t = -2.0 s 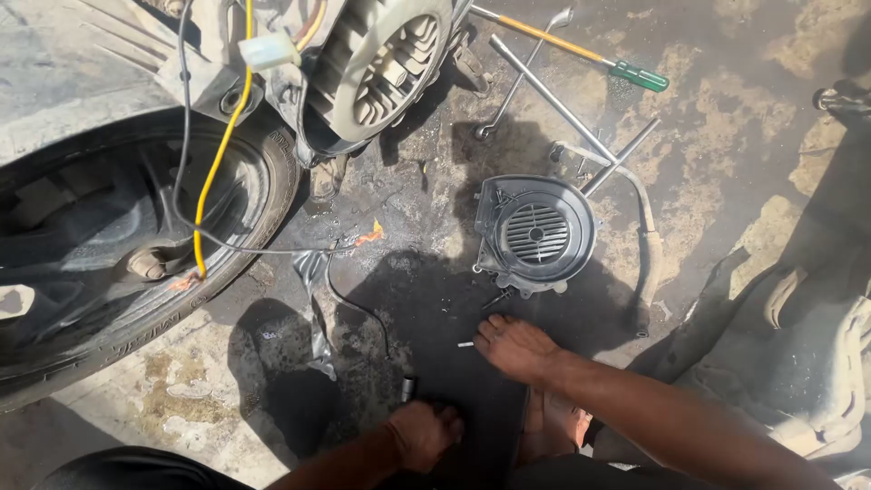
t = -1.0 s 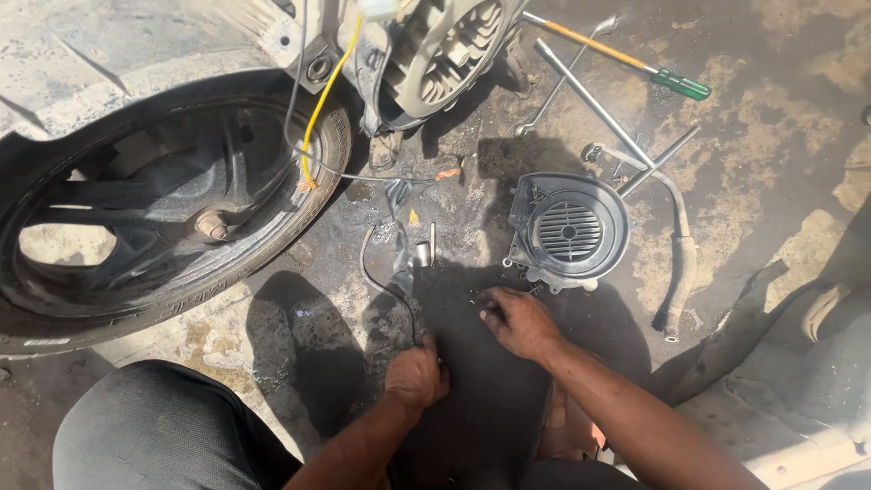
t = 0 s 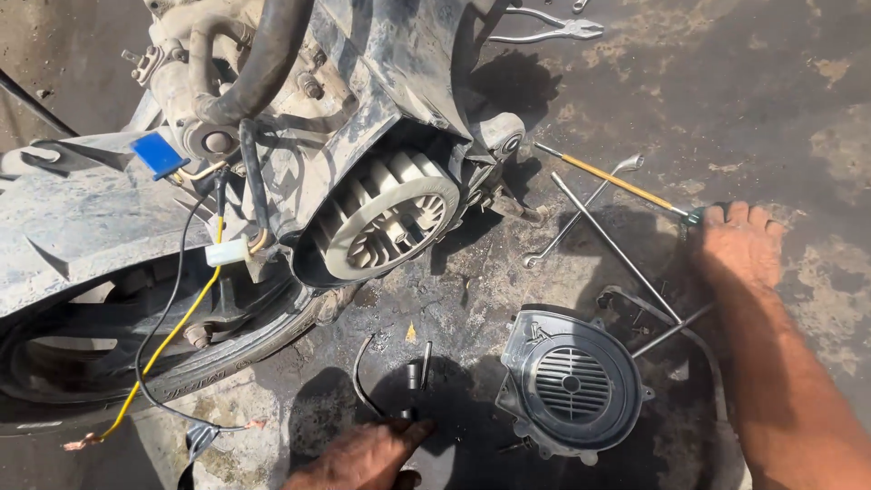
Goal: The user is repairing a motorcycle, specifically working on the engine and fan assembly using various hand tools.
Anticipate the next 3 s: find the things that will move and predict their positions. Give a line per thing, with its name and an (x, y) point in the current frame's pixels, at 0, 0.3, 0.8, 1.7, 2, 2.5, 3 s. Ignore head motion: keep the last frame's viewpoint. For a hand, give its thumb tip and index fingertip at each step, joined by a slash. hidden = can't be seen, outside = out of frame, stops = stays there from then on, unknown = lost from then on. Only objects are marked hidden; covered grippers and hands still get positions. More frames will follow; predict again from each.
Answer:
long yellow-shaft screwdriver with green handle: (637, 192) (629, 210) (603, 336) (562, 380) (555, 376) (541, 390) (575, 388)
short chrome socket: (407, 415) hidden hidden hidden hidden (376, 453) hidden
left hand: (408, 466)/(426, 425) (517, 351)/(505, 312) (520, 289)/(515, 265) (488, 269)/(473, 242) (496, 280)/(481, 281) (454, 210)/(471, 158) (456, 210)/(460, 196)
right hand: (693, 231)/(711, 215) (692, 286)/(701, 262) (717, 420)/(707, 374) (658, 487)/(641, 444) (646, 476)/(614, 440) (618, 468)/outside (651, 479)/outside

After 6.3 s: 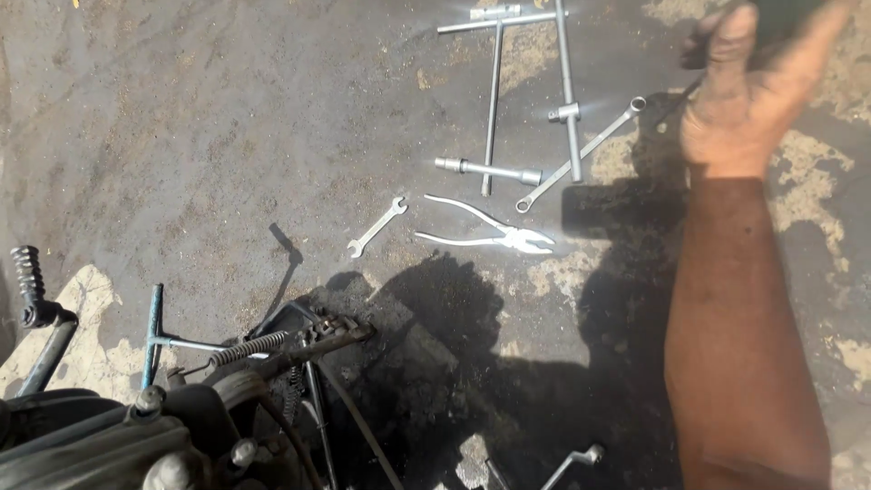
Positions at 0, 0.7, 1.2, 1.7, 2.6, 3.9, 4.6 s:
right hand: (687, 32)/outside outside/(466, 457) outside outside outside outside outside

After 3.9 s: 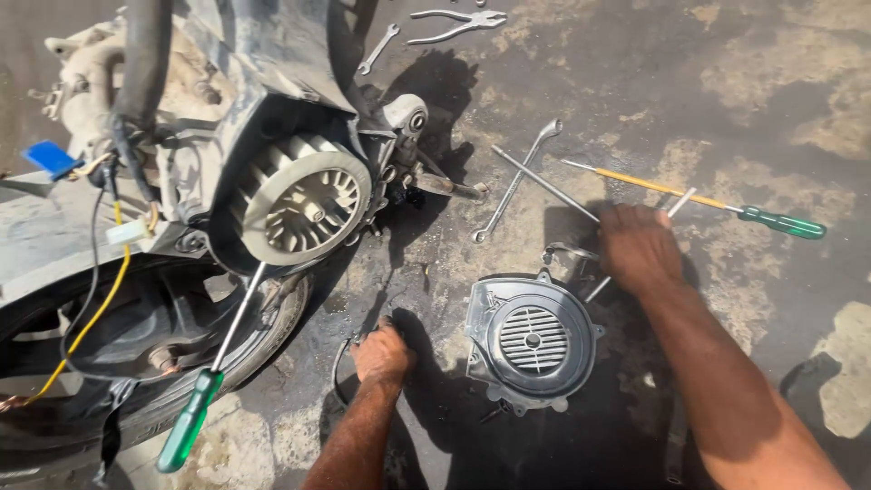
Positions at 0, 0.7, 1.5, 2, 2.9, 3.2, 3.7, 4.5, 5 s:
steel T-handle wrench: (585, 211) (578, 330) (491, 426) (527, 457) (511, 393) (506, 390) (509, 390) (528, 392) (521, 385)
slim socket bit: hidden (404, 311) (333, 365) (352, 322) (340, 244) (338, 245) (362, 243) (359, 233) (347, 230)
left hand: (400, 343)/(379, 321) (384, 319)/(385, 307) (335, 363)/(338, 360) (338, 322)/(349, 307) (343, 231)/(367, 223) (338, 241)/(360, 229) (200, 202)/(118, 165) (263, 136)/(236, 107) (461, 320)/(451, 260)
right hand: (603, 232)/(604, 206) (617, 358)/(616, 315) (571, 457)/(553, 435) outside/(583, 467) (590, 462)/(557, 414) (588, 453)/(543, 406) (579, 468)/(538, 432) (581, 476)/(559, 440) (594, 462)/(569, 431)

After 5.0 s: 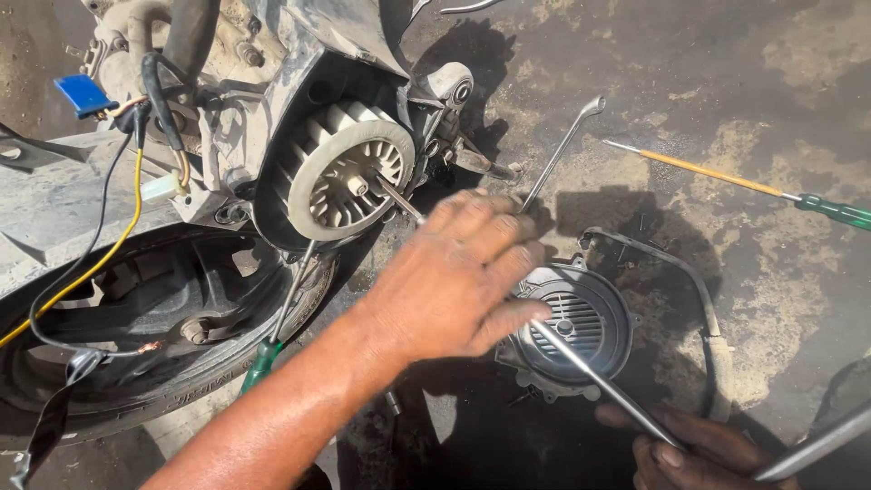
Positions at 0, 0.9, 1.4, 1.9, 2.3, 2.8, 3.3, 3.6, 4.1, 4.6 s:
steel T-handle wrench: (588, 370) (541, 400) (544, 336) (612, 391) (623, 393) (599, 387) (606, 358) (586, 345) (601, 369) (553, 404)
slim socket bit: (401, 201) (400, 248) (403, 205) (408, 222) (399, 224) (397, 216) (381, 174) (377, 173) (412, 192) (405, 226)
left hand: (541, 299)/(526, 234) (387, 139)/(401, 119) (479, 272)/(468, 284) (563, 332)/(588, 350) (553, 320)/(583, 329) (506, 291)/(521, 287) (507, 270)/(522, 243) (491, 261)/(510, 233) (371, 176)/(376, 93) (383, 164)/(398, 114)
right hand: (657, 452)/(624, 419) (631, 447)/(612, 407) (666, 469)/(643, 406) (674, 486)/(659, 464) (803, 482)/(786, 445) outside/(776, 428) (738, 449)/(703, 414) (720, 433)/(675, 405) (706, 464)/(621, 410) outside/(675, 426)

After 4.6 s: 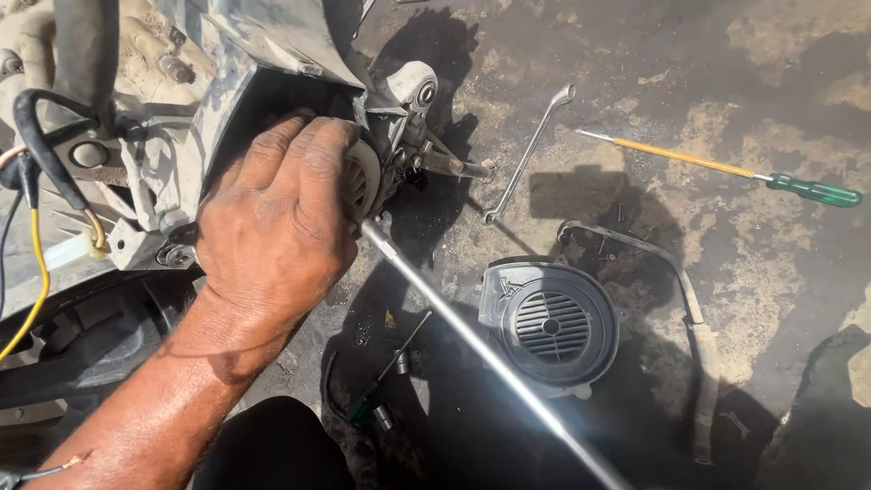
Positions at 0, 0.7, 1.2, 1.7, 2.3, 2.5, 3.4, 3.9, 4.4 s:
steel T-handle wrench: (542, 408) (594, 386) (633, 422) (638, 420) (588, 440) outside (547, 449) (562, 483) (551, 432)
slim socket bit: (373, 233) (334, 219) (335, 244) (332, 234) (329, 243) (317, 318) (310, 282) (358, 311) (365, 257)
left hand: (333, 176)/(341, 121) (617, 425)/(637, 411) (617, 435)/(643, 411) (573, 389)/(561, 297) (497, 364)/(467, 296) (409, 335)/(400, 287) (374, 292)/(399, 292) (370, 200)/(360, 148) (352, 171)/(371, 153)
right hand: outside/(666, 422) (706, 481)/(716, 398) outside outside outside/(645, 455) outside outside outside outside

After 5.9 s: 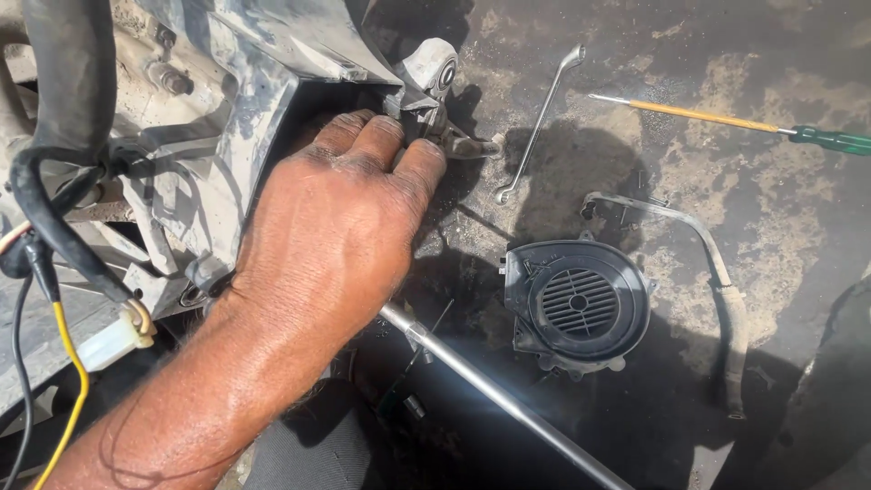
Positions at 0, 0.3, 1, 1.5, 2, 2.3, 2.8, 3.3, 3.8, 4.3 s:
steel T-handle wrench: hidden (557, 400) (635, 432) outside outside (674, 488) outside outside outside outside
slim socket bit: hidden (393, 274) (391, 262) (390, 318) (348, 324) (359, 307) (336, 401) (347, 389) (365, 379) (383, 370)
left hand: (388, 196)/(418, 143) (389, 186)/(415, 146) outside outside outside/(707, 476) (650, 489)/(693, 464) outside outside outside/(708, 479) outside/(703, 465)

